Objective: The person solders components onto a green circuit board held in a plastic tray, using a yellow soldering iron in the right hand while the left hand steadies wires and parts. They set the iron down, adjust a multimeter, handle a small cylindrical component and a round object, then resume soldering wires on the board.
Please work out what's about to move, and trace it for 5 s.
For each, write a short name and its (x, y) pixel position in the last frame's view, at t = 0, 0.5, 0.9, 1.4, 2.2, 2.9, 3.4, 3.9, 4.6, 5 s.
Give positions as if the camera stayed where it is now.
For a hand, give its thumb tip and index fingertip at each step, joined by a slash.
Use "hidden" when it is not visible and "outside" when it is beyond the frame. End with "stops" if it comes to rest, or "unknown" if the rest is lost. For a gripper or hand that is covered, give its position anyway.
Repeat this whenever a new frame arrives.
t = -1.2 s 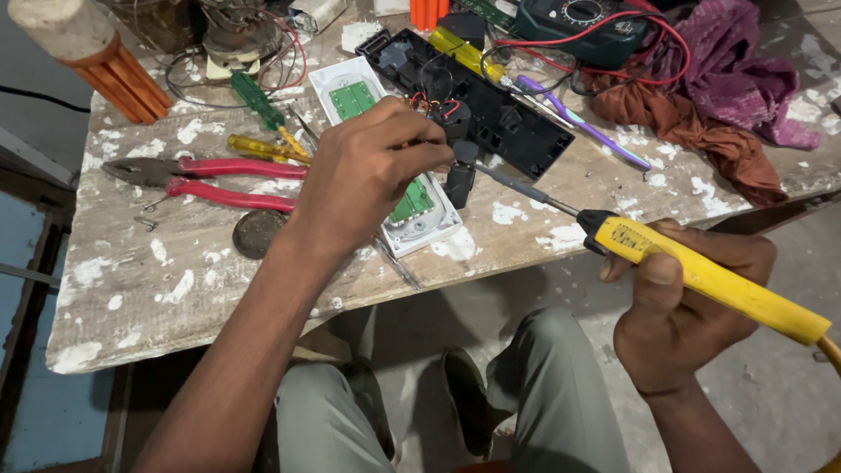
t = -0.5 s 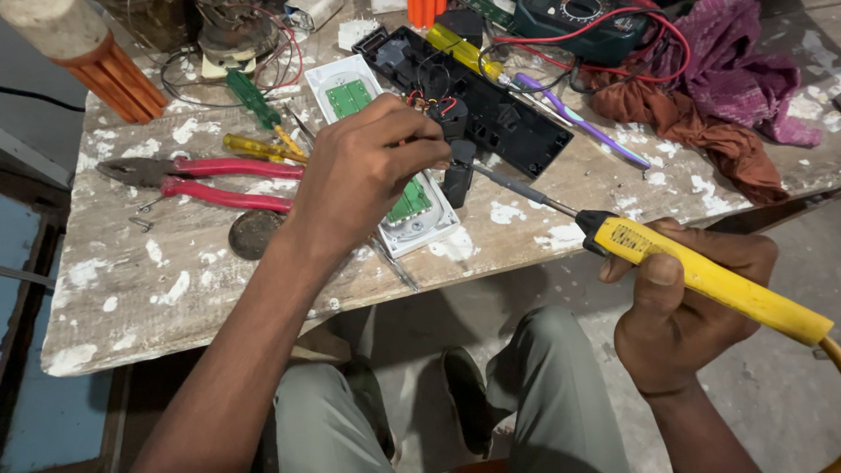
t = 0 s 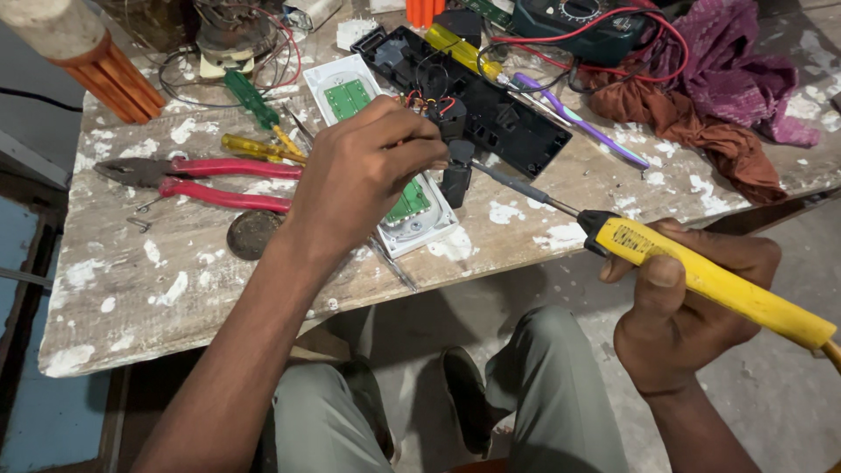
yellow soldering iron: (658, 251) (658, 253) (665, 255) (660, 256) (663, 257) (652, 264) (674, 267) (684, 265) (674, 246) (667, 242)
small blue spool of solder wire: hidden hidden hidden hidden hidden (326, 231) (327, 232) (406, 151) (437, 134) (434, 138)
left hand: (428, 162)/(441, 149) (442, 167)/(443, 150) (437, 173)/(441, 154) (435, 175)/(441, 159) (437, 173)/(445, 138) (334, 264)/(300, 201) (336, 258)/(313, 201) (420, 194)/(414, 146) (436, 177)/(449, 134) (429, 180)/(447, 139)
right hand: (658, 261)/(677, 245) (657, 263)/(679, 247) (666, 269)/(688, 251) (661, 267)/(682, 250) (663, 268)/(681, 251) (653, 284)/(681, 258) (676, 283)/(705, 263) (692, 281)/(711, 264) (683, 253)/(690, 242) (674, 248)/(684, 239)

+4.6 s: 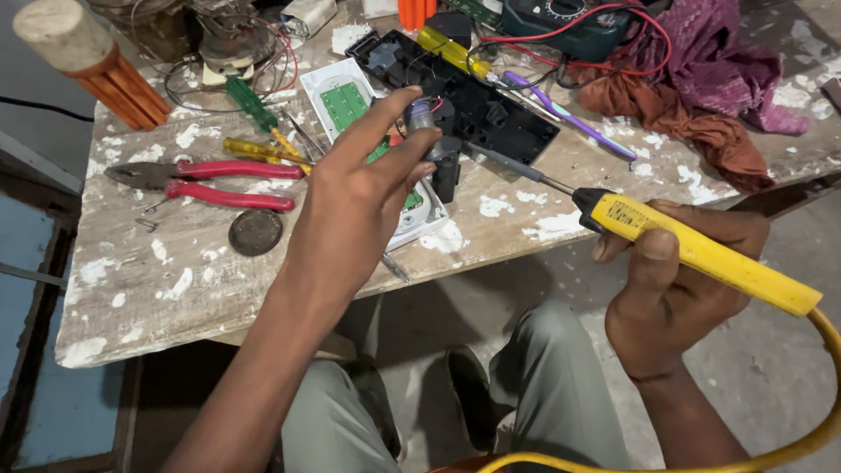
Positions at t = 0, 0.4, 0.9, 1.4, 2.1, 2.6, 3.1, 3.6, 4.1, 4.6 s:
yellow soldering iron: (649, 229) (643, 225) (630, 226) (628, 227) (623, 226) (624, 229) (623, 226) (625, 225) stops
left hand: (424, 171)/(434, 129) (417, 173)/(433, 134) (411, 173)/(429, 134) (411, 178)/(429, 139) stops
right hand: (654, 234)/(666, 225) (648, 230)/(662, 223) (635, 231)/(639, 217) (631, 231)/(645, 220) (625, 229)/(645, 220) (629, 232)/(645, 223) (625, 232)/(643, 220) (627, 229)/(646, 220) stops

